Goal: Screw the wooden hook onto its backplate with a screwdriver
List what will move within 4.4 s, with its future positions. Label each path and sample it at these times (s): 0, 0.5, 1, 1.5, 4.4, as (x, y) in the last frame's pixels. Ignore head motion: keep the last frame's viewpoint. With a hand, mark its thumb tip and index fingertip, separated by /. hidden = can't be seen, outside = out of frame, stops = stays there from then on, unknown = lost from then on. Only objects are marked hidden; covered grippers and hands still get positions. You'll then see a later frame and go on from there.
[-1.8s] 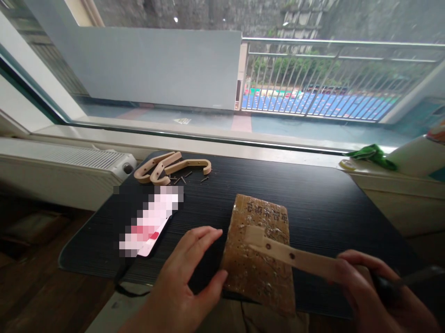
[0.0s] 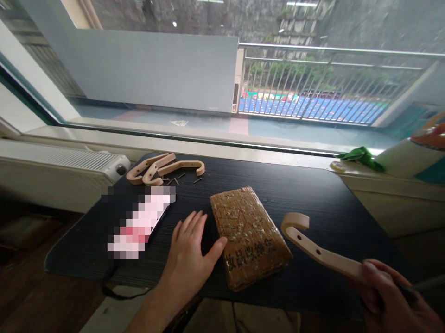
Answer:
tape-wrapped brown block: (249, 236) (245, 222) (237, 222) (244, 246) (244, 246)
wooden hook: (322, 253) (265, 223) (285, 231) (288, 247) (236, 262)
black-handled screwdriver: (410, 292) (312, 245) (344, 263) (373, 260) (300, 271)
left hand: (220, 236)/(210, 216) (227, 232)/(216, 203) (217, 234)/(206, 205) (204, 251)/(212, 229) (195, 268)/(209, 249)
right hand: (357, 260)/(361, 263) (293, 230)/(287, 235) (318, 244)/(315, 244) (324, 246)/(323, 244) (260, 263)/(256, 266)

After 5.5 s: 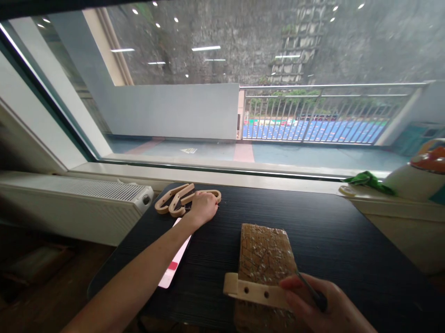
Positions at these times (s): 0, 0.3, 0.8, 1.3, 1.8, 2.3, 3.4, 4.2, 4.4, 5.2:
black-handled screwdriver: (314, 293) (315, 294) (316, 294) (312, 293) (312, 294) (311, 294) (301, 314) (279, 302) (277, 300) (268, 294)
small metal screw: (219, 212) (224, 218) (240, 237) hidden hidden hidden hidden hidden hidden hidden
left hand: (220, 204)/(219, 199) (223, 206)/(222, 200) (238, 237)/(249, 229) (246, 282)/(258, 287) (252, 286)/(261, 293) (252, 287)/(256, 298) (252, 289)/(256, 299) (250, 290)/(256, 297) stops
right hand: (286, 289)/(283, 294) (286, 291)/(282, 294) (287, 291)/(283, 296) (289, 288)/(281, 293) (291, 289)/(284, 297) (290, 289)/(284, 298) (310, 320)/(303, 328) (291, 321)/(288, 321) (288, 322)/(287, 322) (286, 315)/(287, 323)

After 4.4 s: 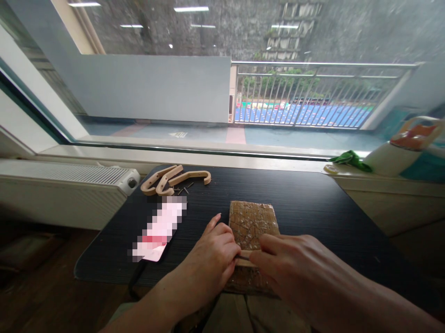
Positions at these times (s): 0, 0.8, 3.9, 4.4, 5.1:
black-handled screwdriver: (259, 263) (252, 259) hidden hidden (235, 249)
left hand: (235, 258)/(241, 264) (234, 258)/(242, 263) (226, 264)/(230, 261) (230, 263)/(232, 252) (234, 260)/(233, 258)

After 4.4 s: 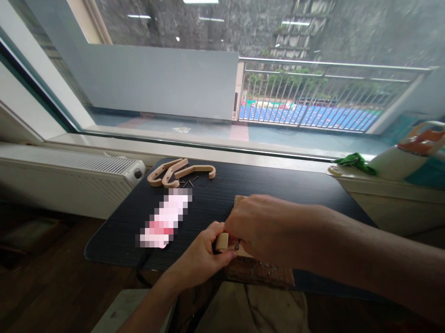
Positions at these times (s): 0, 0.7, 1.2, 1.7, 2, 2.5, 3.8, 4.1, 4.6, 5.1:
wooden hook: (244, 251) (244, 252) (238, 252) (244, 252) (248, 252) (257, 253) stops
black-handled screwdriver: hidden (242, 238) (241, 239) (240, 239) (239, 239) (240, 229) (239, 239) hidden hidden hidden
left hand: (234, 254)/(236, 243) (238, 250)/(237, 248) (237, 250)/(234, 253) (235, 250)/(235, 250) (235, 249)/(236, 247) (228, 254)/(239, 241) (244, 256)/(240, 250) (246, 254)/(242, 248) stops

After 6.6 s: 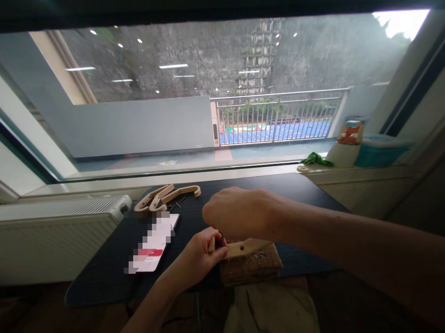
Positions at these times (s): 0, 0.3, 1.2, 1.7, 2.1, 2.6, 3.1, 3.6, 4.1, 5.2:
black-handled screwdriver: hidden hidden hidden hidden (230, 235) (230, 235) (232, 232) (229, 237) hidden (226, 226)
right hand: (227, 231)/(225, 232) (224, 230)/(224, 236) (236, 242)/(237, 246) (237, 239)/(235, 241) (240, 232)/(235, 236) (240, 233)/(234, 236) (240, 231)/(232, 233) (235, 231)/(232, 233) stops

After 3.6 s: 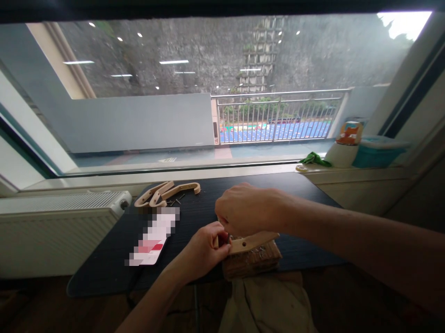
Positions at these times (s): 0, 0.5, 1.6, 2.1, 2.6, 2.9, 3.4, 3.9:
black-handled screwdriver: (228, 231) hidden (226, 221) (226, 221) (238, 223) (244, 225) (256, 227) (267, 230)
left hand: (229, 246)/(230, 248) (229, 246)/(231, 247) (230, 246)/(232, 248) (230, 246)/(232, 249) (230, 245)/(231, 249) (231, 251)/(231, 247) (230, 255)/(232, 248) (230, 254)/(230, 246)

